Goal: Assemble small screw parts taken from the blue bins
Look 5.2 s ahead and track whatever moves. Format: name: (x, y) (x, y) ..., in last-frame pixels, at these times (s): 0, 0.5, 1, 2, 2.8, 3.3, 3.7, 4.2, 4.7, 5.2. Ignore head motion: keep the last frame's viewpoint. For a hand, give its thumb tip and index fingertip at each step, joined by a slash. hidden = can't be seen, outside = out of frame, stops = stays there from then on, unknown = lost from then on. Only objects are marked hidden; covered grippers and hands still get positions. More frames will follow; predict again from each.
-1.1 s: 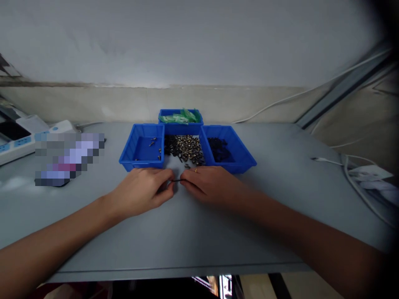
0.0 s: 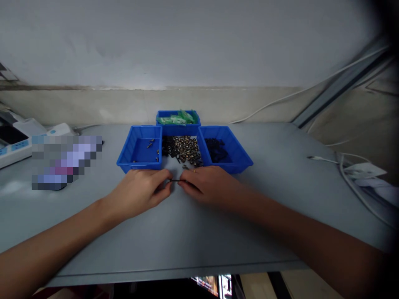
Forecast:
small black screw part: hidden hidden hidden hidden hidden hidden hidden (176, 170) (173, 183) (175, 183)
left hand: (171, 186)/(168, 184) (172, 186)/(171, 183) (174, 190)/(178, 184) (169, 182)/(164, 186) (171, 186)/(166, 186) stops
right hand: (182, 185)/(187, 188) (184, 185)/(186, 187) (185, 185)/(182, 185) (189, 182)/(179, 181) (227, 141)/(217, 136) (188, 181)/(181, 174) (182, 181)/(176, 169) (185, 182)/(179, 178) (182, 190)/(178, 192) (185, 183)/(186, 186)

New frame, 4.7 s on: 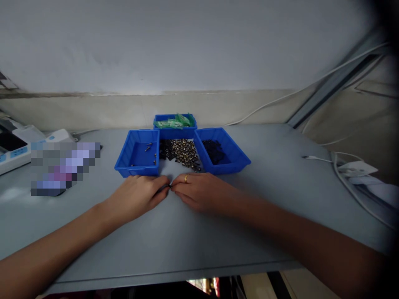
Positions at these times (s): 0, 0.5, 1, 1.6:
right hand: (180, 192)/(176, 194) (182, 186)/(183, 189) (179, 188)/(179, 189) (180, 191)/(182, 189)

